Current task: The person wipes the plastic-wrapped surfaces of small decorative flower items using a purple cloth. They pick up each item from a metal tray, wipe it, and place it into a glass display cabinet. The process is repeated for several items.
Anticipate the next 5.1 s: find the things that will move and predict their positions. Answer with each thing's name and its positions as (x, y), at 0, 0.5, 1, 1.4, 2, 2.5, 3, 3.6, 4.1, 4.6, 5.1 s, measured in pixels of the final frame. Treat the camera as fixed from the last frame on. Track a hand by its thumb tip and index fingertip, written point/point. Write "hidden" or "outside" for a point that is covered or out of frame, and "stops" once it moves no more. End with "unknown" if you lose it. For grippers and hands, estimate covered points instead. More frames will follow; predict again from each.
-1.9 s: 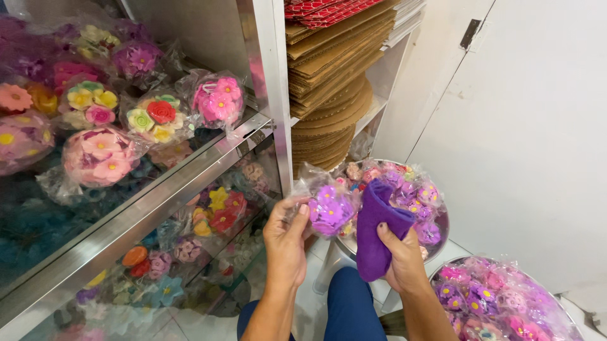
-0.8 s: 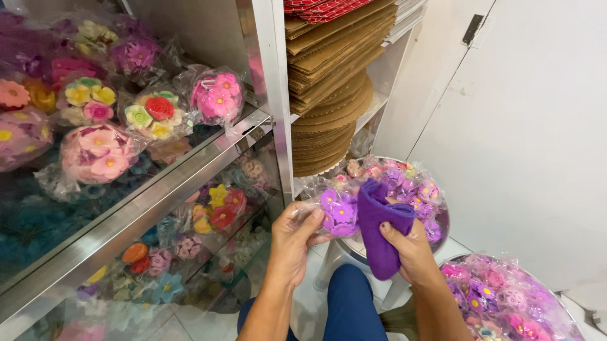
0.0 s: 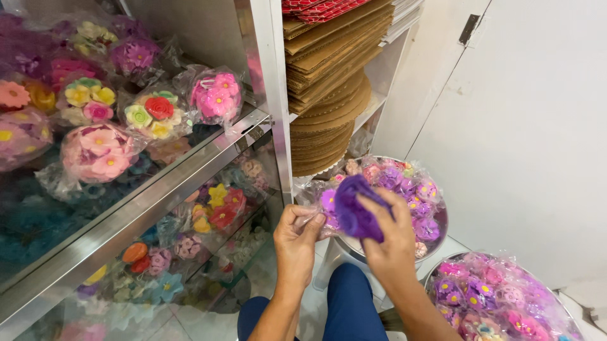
purple cloth: (358, 207) (340, 203) (360, 183) (340, 204) (361, 194) (338, 238) (372, 202) (357, 229) (372, 197) (339, 204) (323, 227)
wrapped violet flowers with yellow centers: (328, 204) (316, 199) (333, 207) (314, 201) (330, 208) (325, 195) (335, 217) (323, 207) (342, 217) (317, 205) (323, 198)
left hand: (320, 216)/(315, 218) (320, 213)/(320, 220) (318, 216)/(312, 220) (313, 212)/(308, 217) (315, 214)/(308, 218) (307, 208)/(297, 214) (317, 222)/(307, 222) (307, 214)/(298, 216) (326, 221)/(323, 226) (318, 229)/(322, 228) (311, 222)/(310, 226)
right hand: (366, 223)/(362, 197) (343, 222)/(341, 192) (357, 197)/(359, 170) (349, 219)/(342, 192) (363, 212)/(364, 181) (347, 247)/(337, 225) (368, 219)/(373, 187) (366, 246)/(357, 218) (367, 214)/(372, 183) (350, 221)/(339, 190) (336, 243)/(321, 215)

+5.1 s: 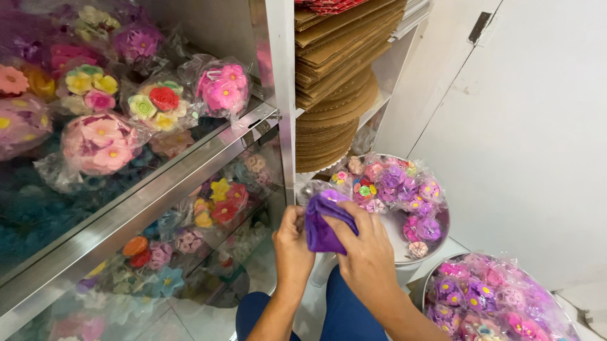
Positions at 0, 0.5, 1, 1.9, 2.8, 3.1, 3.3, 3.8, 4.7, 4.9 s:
purple cloth: (327, 224) (350, 231) (350, 204) (233, 150) (199, 100) (217, 82) (218, 84) (306, 114) (497, 236) (513, 248)
wrapped violet flowers with yellow centers: (328, 195) (323, 196) (312, 195) (179, 122) (162, 103) (174, 99) (173, 103) (169, 111) stops
wrapped bright pink flowers: (223, 87) (223, 87) (223, 87) (223, 87) (225, 68) (222, 70) (220, 71) (215, 74) stops
left hand: (315, 220)/(313, 224) (308, 210)/(301, 214) (302, 209)/(293, 216) (168, 151)/(143, 106) (176, 134)/(151, 119) (186, 128)/(153, 110) (186, 130)/(145, 100) (167, 156)/(117, 111) (386, 231)/(390, 220) (407, 245)/(410, 234)
right hand: (339, 241)/(326, 212) (355, 239)/(349, 218) (355, 218)/(351, 189) (244, 163)/(225, 130) (229, 124)/(194, 90) (223, 110)/(201, 67) (217, 105)/(205, 65) (297, 136)/(303, 96) (489, 226)/(498, 230) (506, 236)/(516, 241)

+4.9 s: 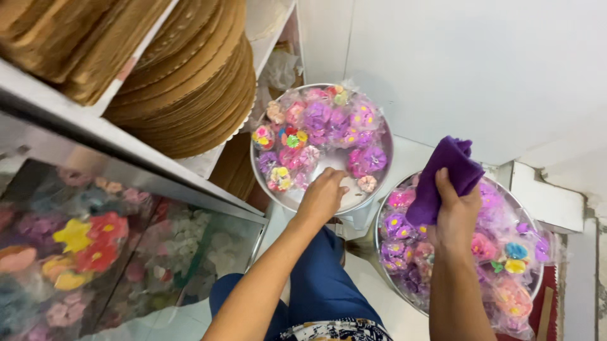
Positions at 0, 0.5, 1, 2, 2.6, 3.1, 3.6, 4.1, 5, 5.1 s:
purple cloth: (446, 177) (428, 192) (421, 195) (365, 194) (298, 201) (267, 203) (247, 220) (210, 270) (213, 238) (220, 213)
wrapped light pinkish-purple flowers: (373, 158) (371, 158) (365, 157) (321, 180) (270, 193) (242, 215) (209, 233) (197, 217) (200, 231) (211, 231)
left hand: (346, 191)/(348, 177) (376, 178)/(384, 168) (370, 177)/(379, 166) (311, 193)/(307, 174) (292, 218)/(258, 170) (258, 242)/(216, 189) (239, 256)/(183, 212) (213, 250)/(163, 217) (203, 250)/(181, 224) (203, 252)/(186, 222)
right hand: (437, 164)/(449, 168) (424, 186)/(428, 183) (417, 188)/(421, 185) (351, 198)/(362, 173) (301, 218)/(288, 195) (268, 215)/(260, 184) (261, 232)/(235, 211) (234, 275)/(196, 265) (236, 246)/(197, 233) (246, 232)/(208, 202)

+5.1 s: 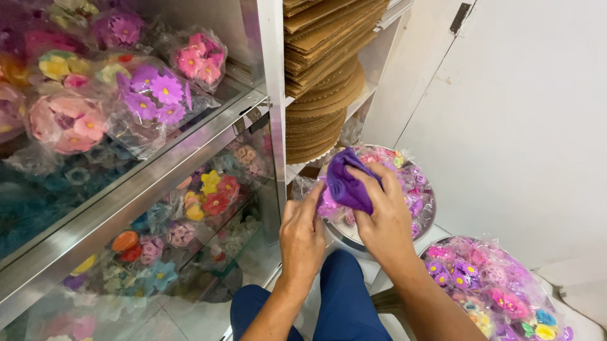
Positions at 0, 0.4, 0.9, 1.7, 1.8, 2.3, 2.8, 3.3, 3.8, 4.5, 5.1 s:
purple cloth: (350, 182) (326, 215) (342, 190) (348, 186) (335, 200) (358, 176) (328, 216) (363, 186) (347, 210) (343, 214) (347, 206)
wrapped light pinkish-purple flowers: (328, 199) (329, 183) (318, 196) (310, 185) (304, 178) (322, 186) (314, 176) (326, 188) (318, 180) (321, 180) (326, 181)
left hand: (311, 216)/(321, 183) (318, 207)/(315, 178) (328, 204)/(316, 180) (316, 207)/(292, 173) (312, 202)/(285, 170) (323, 207)/(306, 174) (304, 197)/(296, 176) (315, 203)/(308, 182) (312, 200)/(302, 180) (316, 202)/(301, 181) (330, 208)/(313, 174)
right hand: (359, 203)/(350, 170) (340, 231)/(323, 204) (350, 208)/(345, 175) (342, 201)/(344, 173) (336, 219)/(332, 190) (350, 187)/(358, 160) (337, 223)/(325, 205) (354, 196)/(361, 169) (352, 222)/(350, 197) (347, 229)/(344, 202) (353, 222)/(346, 195)

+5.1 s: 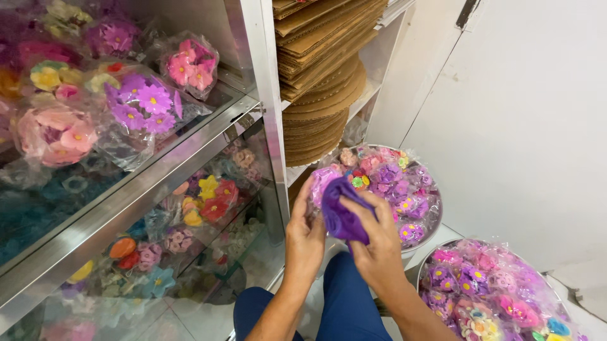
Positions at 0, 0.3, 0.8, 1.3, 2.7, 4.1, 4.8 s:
purple cloth: (345, 210) (344, 206) (346, 202) (345, 201) (326, 184) (326, 204) (363, 172)
wrapped light pinkish-purple flowers: (324, 184) (324, 180) (326, 178) (329, 173) (306, 167) (296, 206) (314, 167)
left hand: (328, 212)/(311, 177) (323, 218)/(317, 179) (326, 215)/(322, 184) (329, 218)/(321, 183) (307, 185)/(295, 160) (288, 220)/(278, 196) (307, 192)/(300, 151)
right hand: (352, 226)/(344, 199) (359, 223)/(341, 193) (355, 217)/(344, 190) (349, 211)/(343, 188) (327, 202)/(322, 172) (321, 216)/(325, 188) (348, 186)/(367, 155)

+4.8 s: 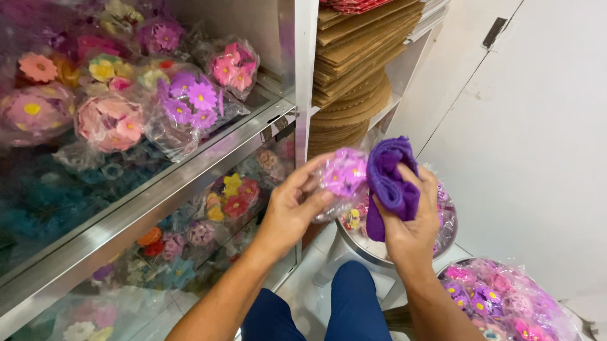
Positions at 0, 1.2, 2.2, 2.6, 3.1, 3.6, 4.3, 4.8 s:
purple cloth: (391, 182) (367, 197) (344, 217) (363, 200) (348, 214) (344, 224) (353, 215) (364, 208)
wrapped light pinkish-purple flowers: (343, 173) (328, 193) (323, 189) (328, 214) (320, 214) (317, 212) (322, 217) (332, 225)
left hand: (335, 197)/(330, 157) (317, 216)/(320, 183) (312, 215)/(320, 184) (311, 231)/(317, 203) (307, 227)/(315, 199) (300, 226)/(313, 201) (301, 230)/(312, 205) (311, 239)/(309, 199)
right hand: (375, 195)/(397, 165) (368, 217)/(368, 186) (344, 232)/(345, 206) (355, 211)/(365, 184) (347, 233)/(348, 204) (346, 243)/(342, 215) (353, 235)/(349, 205) (361, 225)/(360, 197)

